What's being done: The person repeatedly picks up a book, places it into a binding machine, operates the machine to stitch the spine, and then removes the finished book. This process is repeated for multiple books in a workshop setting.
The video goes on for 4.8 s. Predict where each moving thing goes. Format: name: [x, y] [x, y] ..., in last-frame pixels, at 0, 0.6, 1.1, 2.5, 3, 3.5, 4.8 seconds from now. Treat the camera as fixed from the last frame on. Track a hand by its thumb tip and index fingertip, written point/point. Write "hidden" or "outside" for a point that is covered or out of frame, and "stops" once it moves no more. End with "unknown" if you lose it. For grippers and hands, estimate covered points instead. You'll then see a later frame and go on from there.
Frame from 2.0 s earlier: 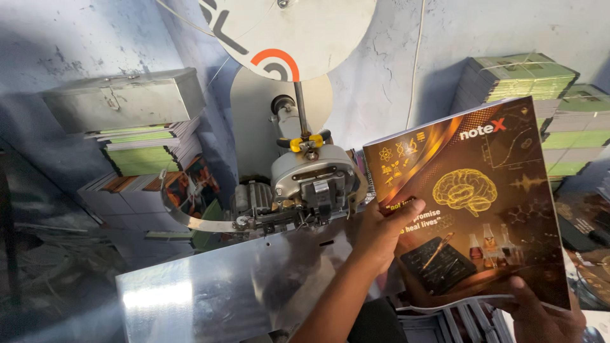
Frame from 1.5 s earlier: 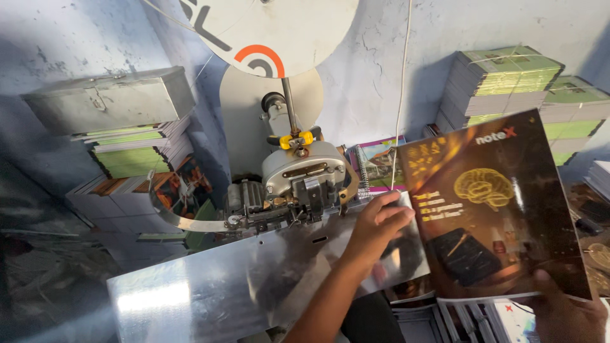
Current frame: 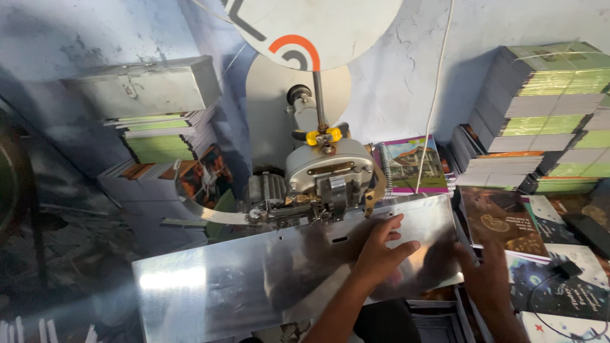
left hand: [415, 246]/[401, 218] [340, 261]/[332, 239] [258, 274]/[245, 252] outside outside outside outside
right hand: [456, 249]/[476, 232] [343, 265]/[340, 242] [263, 272]/[248, 248] [212, 275]/[211, 244] [213, 272]/[213, 242] [214, 269]/[215, 240] outside

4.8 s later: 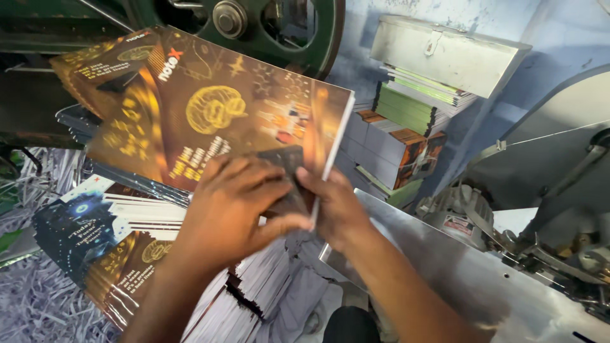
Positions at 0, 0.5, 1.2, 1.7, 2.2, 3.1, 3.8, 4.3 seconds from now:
brown noteX notebook: [224, 129] [297, 183] [332, 199] [338, 205] [334, 209] [321, 196] [340, 188] [342, 209]
left hand: [303, 228]/[285, 189] [291, 136]/[296, 113] [320, 158]/[323, 148] [255, 163]/[252, 159] [247, 210]/[260, 199] [262, 228]/[264, 218] [236, 168]/[268, 185] [262, 188]/[273, 189]
right hand: [299, 167]/[289, 157] [363, 211]/[355, 199] [391, 222]/[382, 210] [403, 232]/[392, 219] [401, 230]/[391, 219] [429, 254]/[407, 214] [415, 256]/[406, 243] [412, 241]/[402, 230]

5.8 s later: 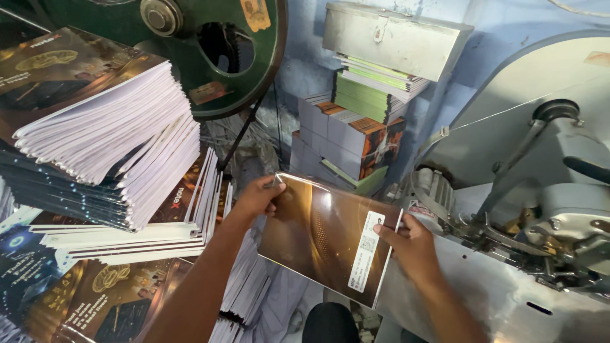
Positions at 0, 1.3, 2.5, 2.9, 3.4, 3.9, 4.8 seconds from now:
brown noteX notebook: [329, 236] [339, 246] [406, 277] [426, 287] [442, 292] [459, 300] [471, 308]
left hand: [283, 187]/[281, 179] [302, 189]/[299, 183] [360, 215]/[342, 219] [379, 223]/[359, 224] [390, 229]/[372, 228] [404, 235]/[385, 232] [422, 242]/[402, 237]
right hand: [379, 229]/[383, 219] [403, 242]/[416, 248] [487, 272]/[496, 279] [514, 282]/[523, 289] [534, 287]/[546, 285] [549, 301]/[568, 297] [560, 311]/[581, 291]

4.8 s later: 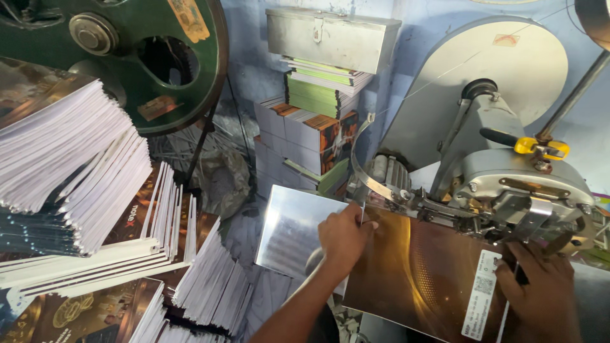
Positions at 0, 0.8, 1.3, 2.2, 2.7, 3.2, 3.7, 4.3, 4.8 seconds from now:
brown noteX notebook: [426, 278] [437, 280] [446, 282] [476, 289] [481, 291] [491, 294] [516, 296] [532, 300] [541, 302]
left hand: [376, 225]/[358, 223] [379, 226]/[373, 217] [385, 232]/[390, 218] [418, 246]/[422, 230] [423, 249]/[426, 227] [431, 250]/[435, 230] [437, 254]/[445, 231] [453, 264]/[460, 237] [462, 265]/[469, 240]
right hand: [500, 267]/[515, 246] [502, 269]/[516, 241] [498, 265]/[506, 237] [517, 269]/[532, 243] [524, 269]/[537, 254] [519, 265]/[537, 262] [492, 259]/[500, 244] [507, 265]/[518, 240] [515, 266]/[523, 243]

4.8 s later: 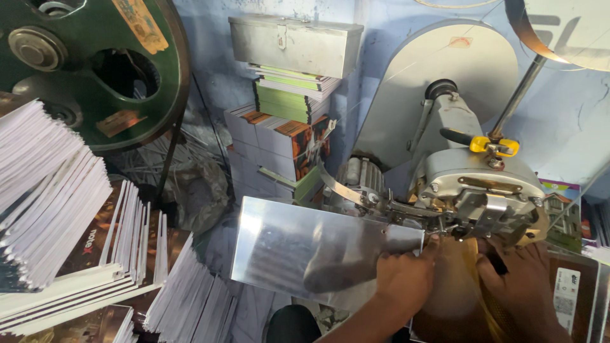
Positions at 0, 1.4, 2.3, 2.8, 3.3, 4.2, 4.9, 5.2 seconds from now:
brown noteX notebook: [505, 295] [531, 313] outside outside outside outside outside outside
left hand: [431, 264]/[437, 239] [453, 289]/[454, 255] outside outside outside [595, 334]/[567, 285] [594, 336]/[570, 290] [596, 338]/[574, 292]
right hand: [480, 261]/[487, 238] [537, 289]/[539, 246] outside outside outside outside outside outside

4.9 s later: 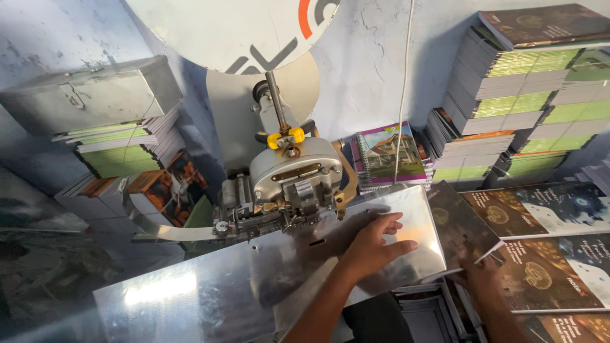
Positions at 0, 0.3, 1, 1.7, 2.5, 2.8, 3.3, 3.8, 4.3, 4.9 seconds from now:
brown noteX notebook: [462, 229] [449, 240] hidden hidden hidden hidden hidden hidden hidden hidden
left hand: [413, 246]/[399, 216] [414, 248]/[401, 216] [388, 257]/[381, 226] [310, 287]/[299, 250] [218, 304]/[201, 269] [104, 323]/[79, 295] outside outside outside outside
right hand: [460, 255]/[460, 260] [451, 260]/[460, 260] [383, 234]/[382, 214] [313, 269]/[303, 245] [218, 277]/[199, 258] [212, 277]/[195, 255] [208, 277]/[197, 254] [209, 276]/[197, 253] [203, 278]/[193, 255] outside

